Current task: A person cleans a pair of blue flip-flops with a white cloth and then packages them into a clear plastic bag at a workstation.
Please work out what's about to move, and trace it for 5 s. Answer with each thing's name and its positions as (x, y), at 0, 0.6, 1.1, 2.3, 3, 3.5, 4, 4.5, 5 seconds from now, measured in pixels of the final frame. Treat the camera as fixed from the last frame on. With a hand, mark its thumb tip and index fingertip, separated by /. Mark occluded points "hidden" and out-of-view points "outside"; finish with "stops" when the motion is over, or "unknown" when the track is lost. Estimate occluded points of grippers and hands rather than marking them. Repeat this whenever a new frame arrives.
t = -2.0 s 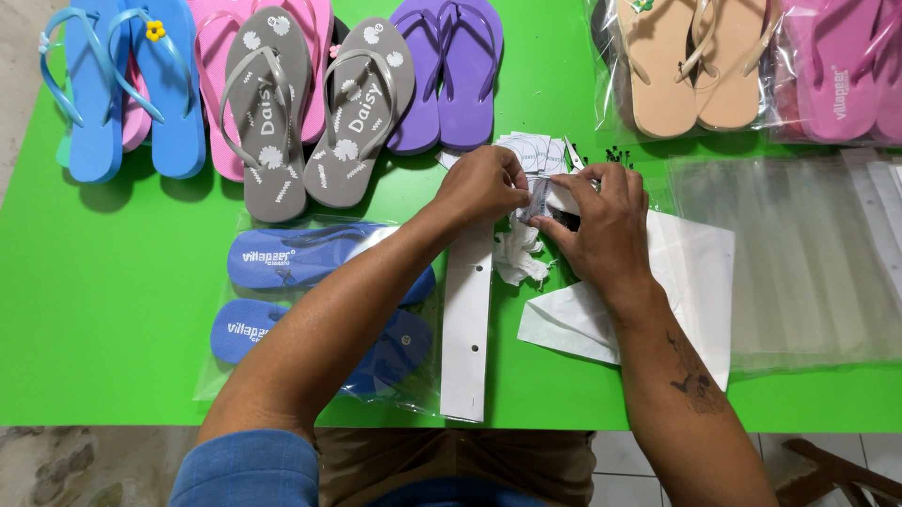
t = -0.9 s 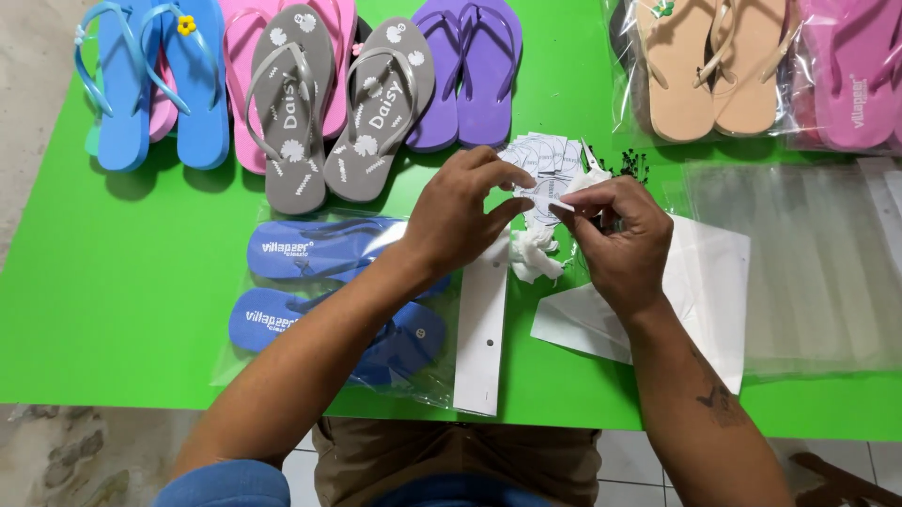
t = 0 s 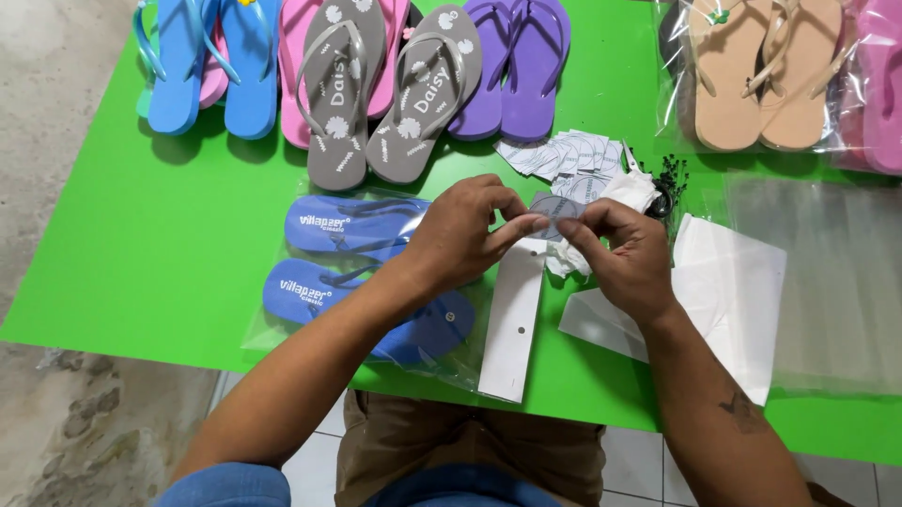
blue flip-flops in clear bag with white header: (395, 292) (408, 288) (409, 290) (407, 289) (405, 289) (407, 304) (416, 299) (421, 295) (421, 306)
small square paper label with round logo: (557, 215) (605, 191) hidden (451, 286) (453, 287) (457, 299) (466, 293) (470, 287) (470, 294)
left hand: (541, 218)/(522, 222) (287, 271)/(280, 227) (290, 286)/(281, 239) (303, 291)/(281, 242) (319, 301)/(290, 242) (323, 326)/(288, 261) (291, 230)/(280, 228) (283, 210)/(266, 204) (506, 210)/(507, 211)
right hand: (563, 223)/(574, 234) (621, 195)/(616, 214) (545, 289)/(547, 308) (461, 287)/(480, 298) (521, 275)/(546, 296) (524, 277)/(550, 247) (530, 215)/(532, 223) (533, 206)/(531, 218) (533, 204)/(529, 217)

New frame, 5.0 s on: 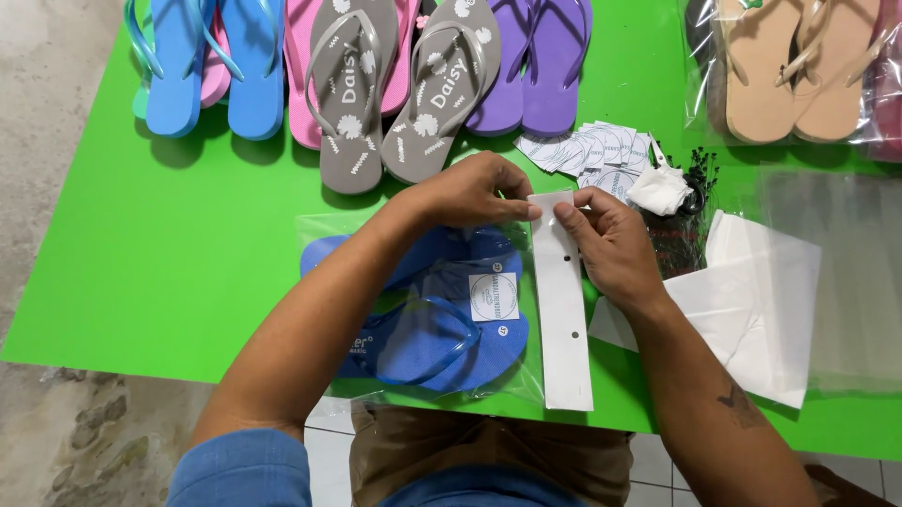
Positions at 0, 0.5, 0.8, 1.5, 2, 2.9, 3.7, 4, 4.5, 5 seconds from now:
blue flip-flops in clear bag with white header: (438, 308) (490, 285) (514, 291) (524, 284) (526, 289) (523, 297) (515, 288) (511, 273) (428, 147) (430, 158)
small square paper label with round logo: (493, 297) (507, 224) (524, 227) (531, 221) (533, 224) (531, 234) (520, 224) (508, 203) (382, 97) (393, 107)
left hand: (531, 209)/(531, 209) (447, 149)/(441, 161) (487, 151)/(476, 183) (473, 150)/(483, 170) (460, 150)/(478, 176) (484, 176)/(479, 209) (461, 173)/(468, 202) (448, 151)/(464, 181) (290, 105)/(329, 102) (300, 103)/(338, 105)
right hand: (559, 202)/(554, 215) (638, 172)/(611, 179) (615, 170)/(622, 201) (648, 155)/(620, 173) (641, 162)/(619, 179) (588, 190)/(606, 184) (622, 163)/(624, 186) (692, 147)/(609, 173) (562, 235)/(534, 228) (504, 265)/(511, 260)

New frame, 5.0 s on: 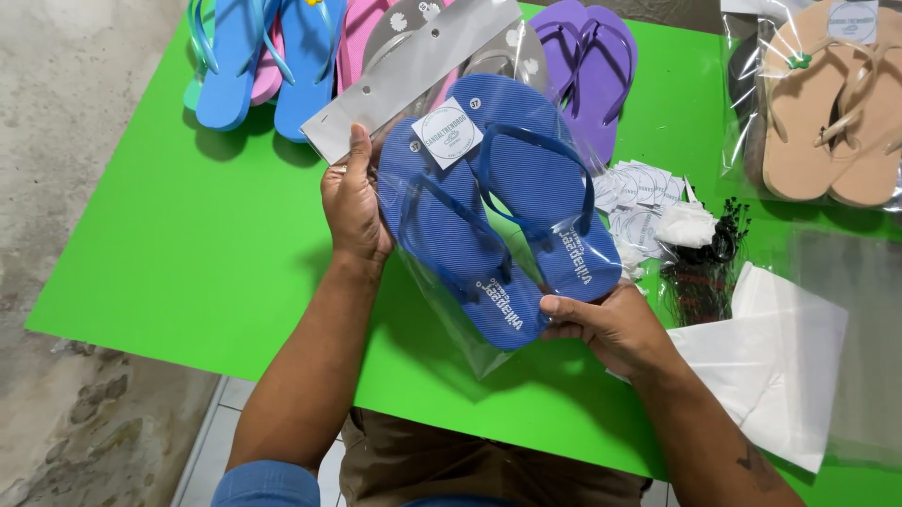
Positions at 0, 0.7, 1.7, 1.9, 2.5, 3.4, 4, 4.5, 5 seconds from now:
blue flip-flops in clear bag with white header: (476, 186) (486, 187) (608, 145) (747, 156) outside (883, 56) (888, 59) (901, 52) (901, 52)
small square paper label with round logo: (447, 132) (452, 135) (604, 63) (758, 66) hidden hidden outside stops
left hand: (358, 119)/(392, 125) (366, 121)/(398, 130) (379, 158)/(428, 155) (518, 245)/(514, 262) (570, 308)/(542, 296) (570, 307)/(540, 292) (568, 301)/(536, 288) (568, 292)/(535, 285) (549, 253)/(531, 270)
right hand: (536, 298)/(543, 294) (532, 287)/(555, 295) (650, 266)/(655, 253) (757, 272)/(770, 258) outside outside (835, 72)/outside (789, 86)/(837, 75) (554, 298)/(568, 270)

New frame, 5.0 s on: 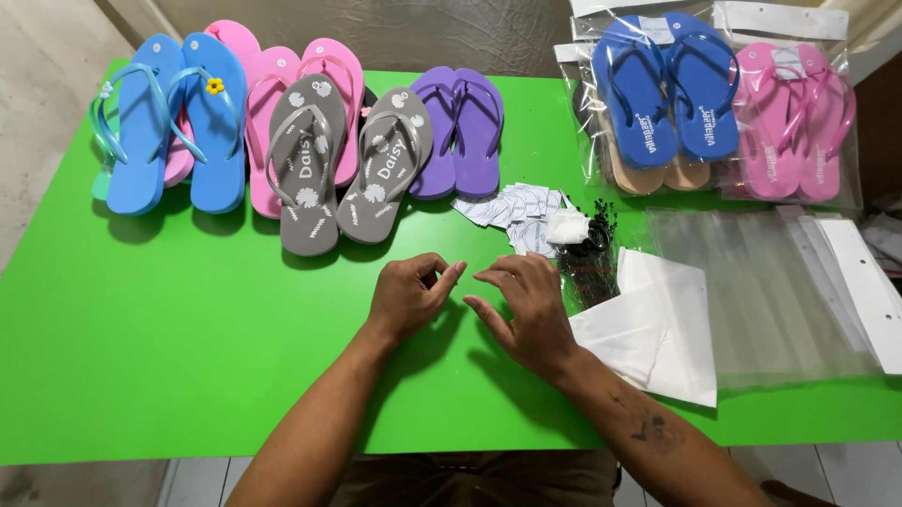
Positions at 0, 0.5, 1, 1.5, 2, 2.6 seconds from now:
left hand: (461, 266)/(450, 284) (434, 252)/(426, 226) (447, 260)/(444, 262) (442, 258)/(443, 261) (442, 259)/(448, 256) (440, 257)/(441, 254)
right hand: (470, 302)/(477, 276) (499, 278)/(497, 274) (494, 286)/(490, 285) (492, 288)/(487, 284) (490, 289)/(485, 286) (485, 299)/(485, 294)

